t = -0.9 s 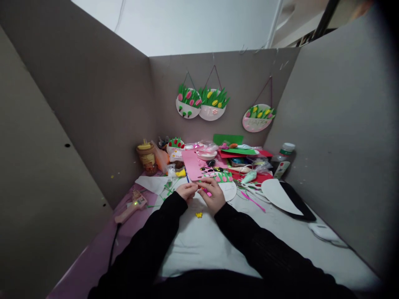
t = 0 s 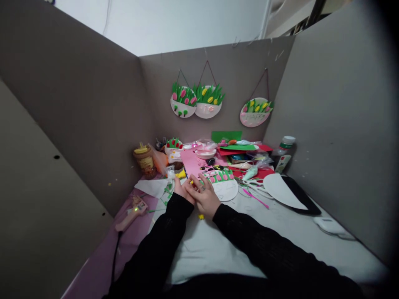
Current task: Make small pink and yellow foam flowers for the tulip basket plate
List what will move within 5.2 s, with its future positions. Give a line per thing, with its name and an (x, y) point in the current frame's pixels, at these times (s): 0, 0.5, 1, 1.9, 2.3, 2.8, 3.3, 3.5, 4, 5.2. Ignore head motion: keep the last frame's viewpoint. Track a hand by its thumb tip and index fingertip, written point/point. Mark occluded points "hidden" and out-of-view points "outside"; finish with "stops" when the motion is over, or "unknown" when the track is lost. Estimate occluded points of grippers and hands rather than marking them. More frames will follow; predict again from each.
right hand: (197, 198)/(186, 187) (202, 204)/(185, 192) (203, 203)/(188, 188) (201, 204)/(186, 195) (202, 203)/(187, 190) (203, 204)/(187, 191) (205, 200)/(190, 189) (204, 203)/(188, 193) (204, 204)/(188, 190) (200, 203)/(187, 198)

